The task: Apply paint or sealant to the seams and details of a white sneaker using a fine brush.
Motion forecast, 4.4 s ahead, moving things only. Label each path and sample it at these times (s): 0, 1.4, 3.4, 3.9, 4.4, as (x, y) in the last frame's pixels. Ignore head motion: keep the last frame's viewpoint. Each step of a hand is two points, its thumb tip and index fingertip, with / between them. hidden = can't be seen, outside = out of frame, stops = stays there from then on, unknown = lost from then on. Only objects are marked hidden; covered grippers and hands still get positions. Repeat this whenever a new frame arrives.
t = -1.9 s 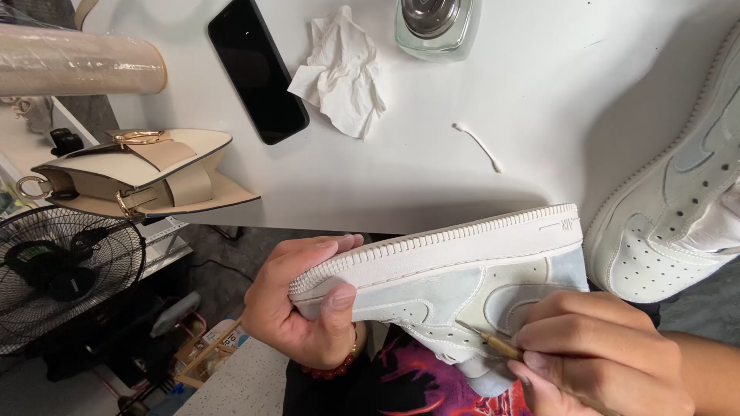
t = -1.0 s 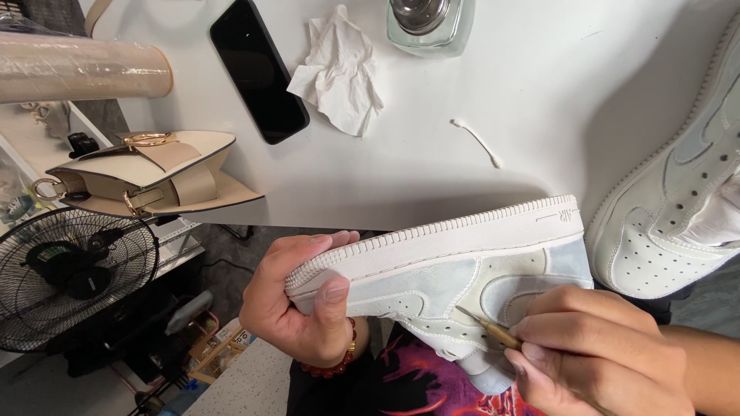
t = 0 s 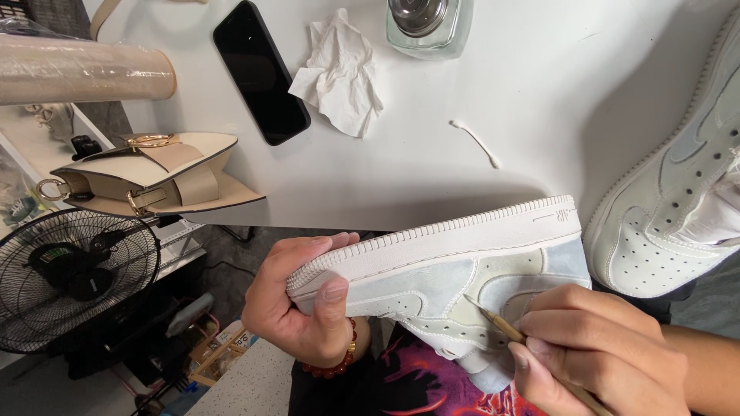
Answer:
white and pale blue sneaker: (443, 280) (440, 271) (422, 193) (429, 227) (403, 278)
fine brush with brown handle: (520, 339) hidden hidden hidden (564, 352)
left hand: (339, 273)/(322, 242) (316, 263)/(308, 236) (338, 146)/(330, 148) (333, 179)/(326, 176) (329, 243)/(309, 220)

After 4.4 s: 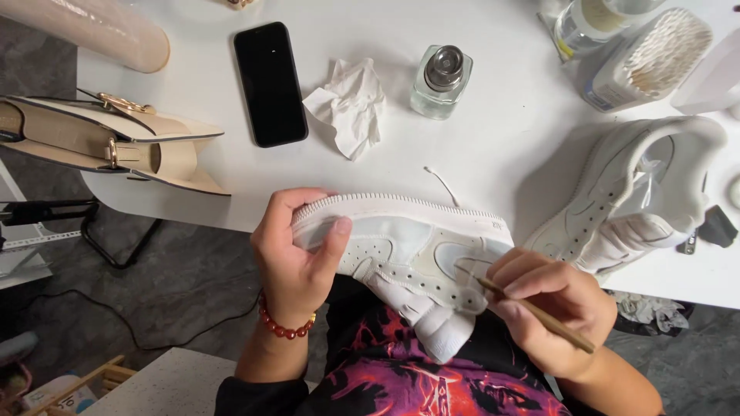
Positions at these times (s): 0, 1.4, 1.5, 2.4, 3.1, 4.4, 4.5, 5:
white and pale blue sneaker: (405, 254) (425, 274) stops
fine brush with brown handle: (532, 310) (484, 309) (485, 306) (489, 304) stops
left hand: (342, 216)/(320, 196) (356, 278)/(354, 240) stops
right hand: (513, 299)/(519, 290) (476, 312)/(493, 309) (476, 308)/(496, 308) (477, 301)/(500, 306) (477, 301)/(501, 302) (481, 297)/(506, 299) stops

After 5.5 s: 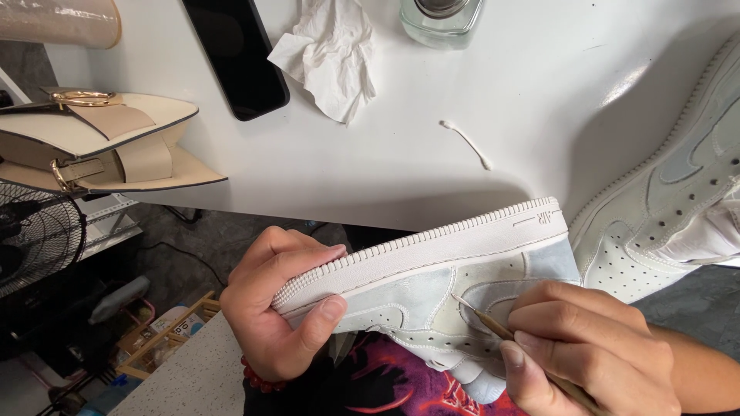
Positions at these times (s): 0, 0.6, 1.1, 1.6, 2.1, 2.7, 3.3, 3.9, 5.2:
fine brush with brown handle: (512, 340) (514, 343) (514, 344) (512, 341) (513, 340) (520, 345) (530, 345) (529, 344) (504, 353)
right hand: (495, 336)/(526, 342) (497, 338)/(529, 346) (496, 338)/(530, 348) (498, 340)/(528, 347) (501, 343)/(527, 348) (507, 347)/(533, 354) (519, 342)/(540, 348) (519, 339)/(542, 347) (503, 349)/(533, 354)

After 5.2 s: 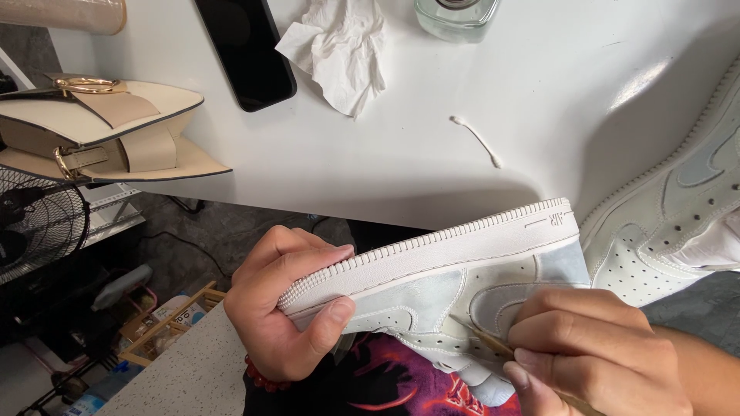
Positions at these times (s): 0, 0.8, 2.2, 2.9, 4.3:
white and pale blue sneaker: (439, 290) (433, 315) (434, 311) (430, 306) (424, 287)
fine brush with brown handle: (509, 352) (552, 347) (630, 287) (605, 369) (512, 354)
left hand: (341, 300)/(337, 248) (372, 337)/(358, 281) (359, 319)/(349, 263) (348, 310)/(340, 257) (330, 281)/(325, 230)
right hand: (508, 348)/(538, 353) (488, 354)/(502, 352) (529, 316)/(530, 307) (503, 415)/(510, 372) (500, 366)/(528, 352)

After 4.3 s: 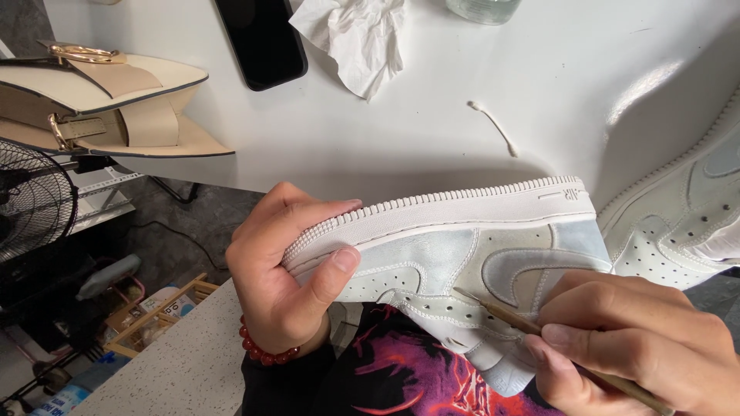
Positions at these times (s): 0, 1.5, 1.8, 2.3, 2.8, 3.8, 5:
fine brush with brown handle: (536, 332) (530, 332) (530, 329) (520, 344) (526, 337) stops
right hand: (523, 344)/(554, 329) (516, 336)/(543, 328) (517, 339)/(549, 329) (507, 345)/(540, 345) (521, 342)/(546, 343) (512, 349)/(542, 344) (510, 338)/(546, 343)

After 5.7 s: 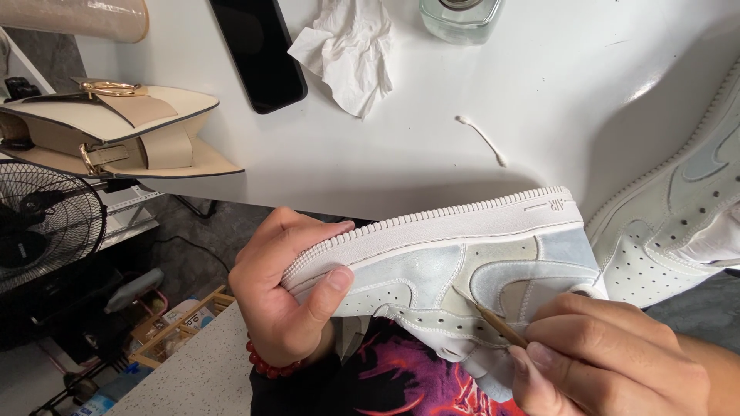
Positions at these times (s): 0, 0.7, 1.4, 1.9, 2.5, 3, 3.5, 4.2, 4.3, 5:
white and pale blue sneaker: (441, 276) (442, 276) (439, 289) (447, 302) stops
fine brush with brown handle: (518, 341) (519, 343) (562, 317) (568, 355) (550, 352) (547, 350) (550, 343) stops
left hand: (342, 271)/(335, 222) (343, 271)/(335, 223) (345, 293)/(340, 245) (355, 319)/(350, 273) (354, 321)/(346, 281) (351, 317)/(343, 279) stops
right hand: (504, 343)/(536, 345) (508, 343)/(537, 343) (560, 331)/(571, 308) (550, 360)/(571, 346) (540, 349)/(567, 351) (536, 347)/(564, 351) (539, 341)/(559, 341) (535, 340)/(556, 337) (536, 336)/(556, 335) (534, 333)/(552, 333)

